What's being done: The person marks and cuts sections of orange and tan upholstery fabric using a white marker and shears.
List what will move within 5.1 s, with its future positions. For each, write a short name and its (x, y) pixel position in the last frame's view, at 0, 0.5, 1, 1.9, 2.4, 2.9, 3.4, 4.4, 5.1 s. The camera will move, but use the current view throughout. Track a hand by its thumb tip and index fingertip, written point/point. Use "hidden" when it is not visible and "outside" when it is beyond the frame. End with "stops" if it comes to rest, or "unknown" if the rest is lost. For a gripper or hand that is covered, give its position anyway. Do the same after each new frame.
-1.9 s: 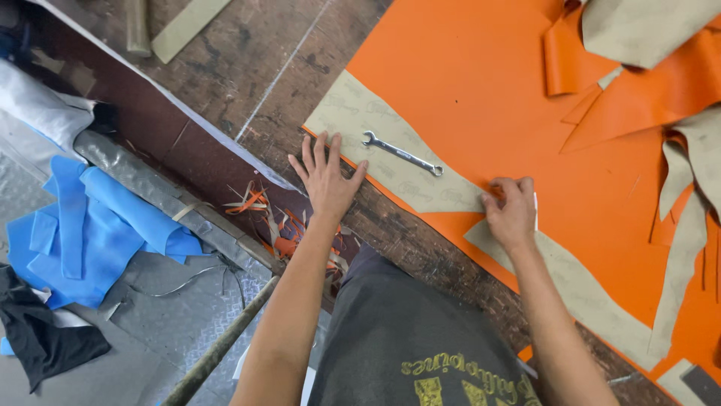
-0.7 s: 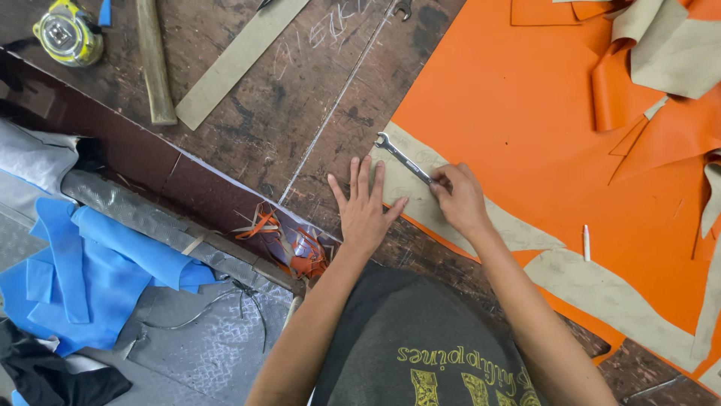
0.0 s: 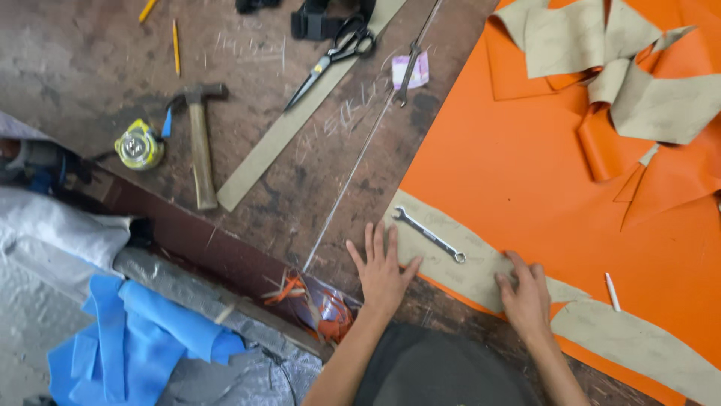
slim steel wrench: hidden outside outside outside outside (687, 373) (670, 367) stops
left hand: (418, 255)/(391, 225) (417, 250)/(420, 229) (505, 289)/(521, 282) (588, 354)/(605, 333) (587, 342)/(596, 320) (587, 336)/(595, 314) (615, 354)/(625, 334) (603, 348)/(613, 332) (594, 345)/(609, 331)
right hand: (499, 272)/(511, 250) (507, 320)/(514, 305) (528, 342)/(539, 329) (664, 397)/(684, 401) (648, 402)/outside (661, 362)/(657, 353) (689, 351)/(706, 346) (683, 372)/(690, 364) (679, 372)/(689, 366)

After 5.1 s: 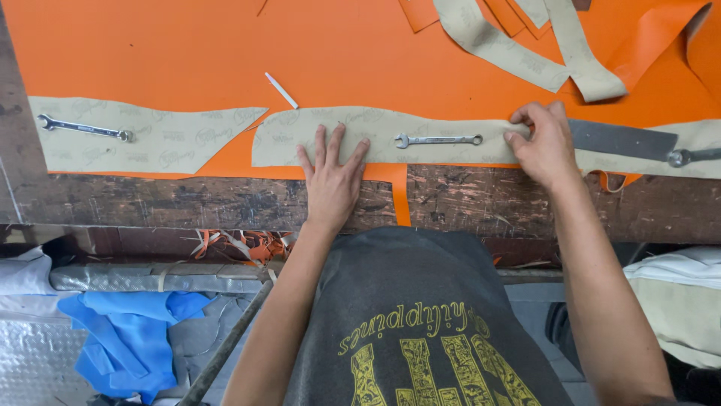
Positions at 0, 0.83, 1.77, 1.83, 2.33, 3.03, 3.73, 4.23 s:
left hand: (361, 167)/(365, 143) (359, 167)/(365, 144) (361, 166)/(364, 140) (362, 165)/(365, 140) (366, 165)/(368, 141) (368, 165)/(369, 139) (370, 182)/(369, 154) (355, 214)/(359, 192)
right hand: (508, 136)/(515, 122) (511, 141)/(519, 129) (508, 160)/(510, 134) (509, 160)/(511, 134) (510, 167)/(519, 137) (515, 164)/(522, 137) (519, 161)/(528, 137) (450, 182)/(452, 164)

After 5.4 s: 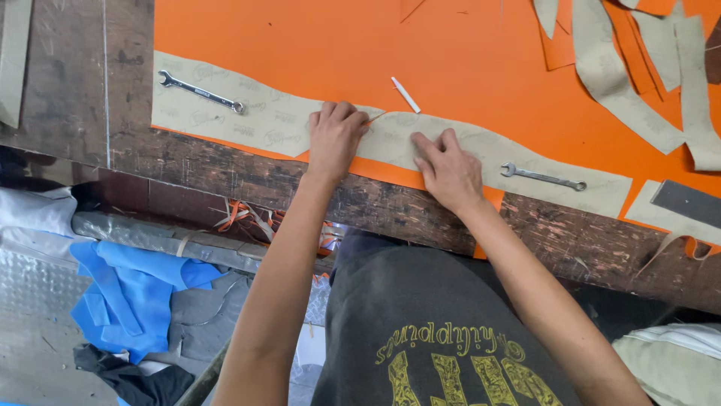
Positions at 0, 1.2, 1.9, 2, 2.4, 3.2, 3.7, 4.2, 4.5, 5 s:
left hand: (365, 131)/(364, 119) (428, 185)/(456, 163) (442, 182)/(459, 162) (441, 182)/(458, 161) (438, 181)/(455, 157) (434, 179)/(446, 156) (468, 201)/(481, 168) stops
right hand: (418, 160)/(414, 136) (593, 197)/(611, 180) (597, 173)/(603, 172) (596, 173)/(602, 172) (607, 179)/(617, 172) (600, 200)/(617, 175) (571, 202)/(589, 177) stops

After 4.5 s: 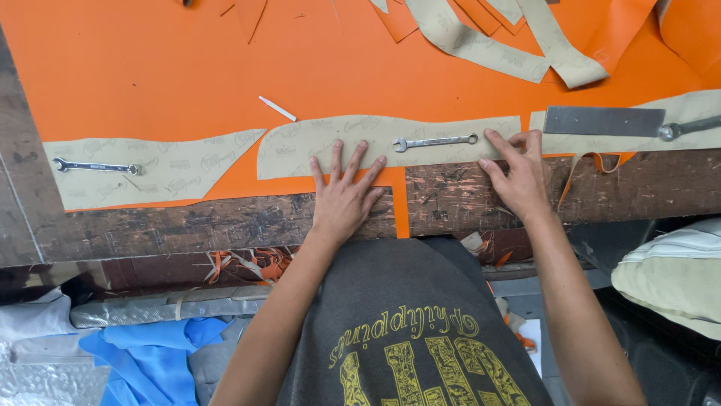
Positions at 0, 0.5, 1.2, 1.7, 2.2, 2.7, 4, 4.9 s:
rectangular metal plate: (604, 122) (604, 122) (595, 114) (591, 120) (484, 119) (319, 151) (321, 146) (321, 146)
left hand: (382, 192)/(382, 159) (381, 192)/(379, 158) (288, 202)/(289, 173) (293, 200)/(289, 169) (296, 205)/(291, 170) (300, 210)/(290, 171) (288, 226)/(294, 216) (295, 214)/(295, 208)
right hand: (482, 164)/(488, 135) (484, 164)/(492, 134) (603, 133)/(618, 111) (599, 139)/(623, 109) (498, 120)/(494, 111) (328, 140)/(328, 137) outside unknown

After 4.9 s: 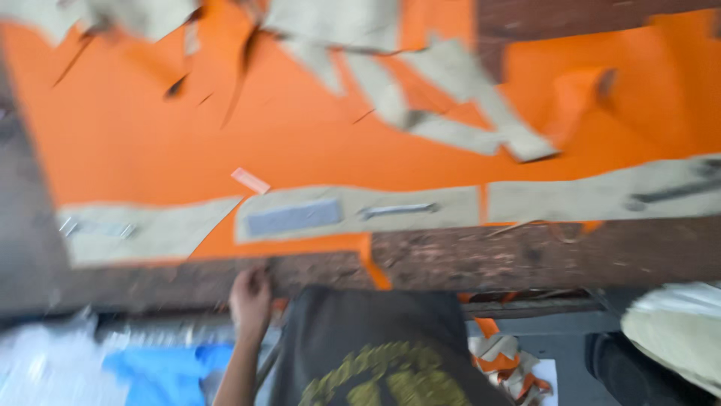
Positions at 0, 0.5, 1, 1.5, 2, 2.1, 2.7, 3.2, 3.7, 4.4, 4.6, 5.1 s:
dark steel shears: hidden hidden hidden (211, 251) (196, 261) (191, 261) (138, 306) (134, 297) (133, 289) (137, 272) (138, 269) (144, 261)
left hand: (262, 270)/(264, 263) (254, 271)/(254, 264) (170, 282)/(165, 273) (85, 250)/(82, 235) (125, 227)/(142, 219) (129, 231)/(151, 216) (130, 233)/(154, 215) (132, 237)/(160, 217) (129, 239)/(156, 219) (126, 236)/(154, 213) stops

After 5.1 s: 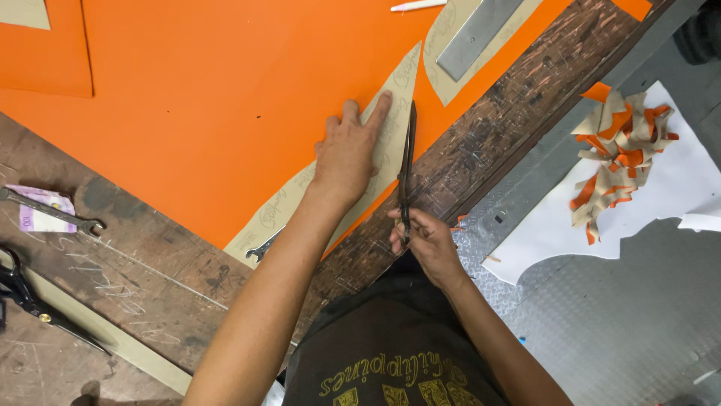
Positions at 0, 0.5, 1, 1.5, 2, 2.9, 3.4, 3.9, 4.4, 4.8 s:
dark steel shears: (407, 175) (409, 155) (410, 136) (417, 121) (421, 122) (539, 106) (504, 95) (501, 96) (498, 93) (483, 104)
left hand: (365, 172)/(389, 94) (367, 170)/(390, 90) (370, 170)/(389, 91) (372, 171)/(391, 94) (371, 176)/(391, 102) (412, 195)/(401, 191) (449, 170)/(438, 161) (451, 151)/(454, 146) stops
right hand: (400, 228)/(390, 215) (402, 213)/(391, 197) (406, 198)/(393, 181) (414, 186)/(399, 168) (425, 188)/(410, 175) (613, 93)/(596, 106) (568, 56)/(554, 78) (556, 58)/(547, 74) (555, 56)/(545, 71) (542, 64)/(531, 82)

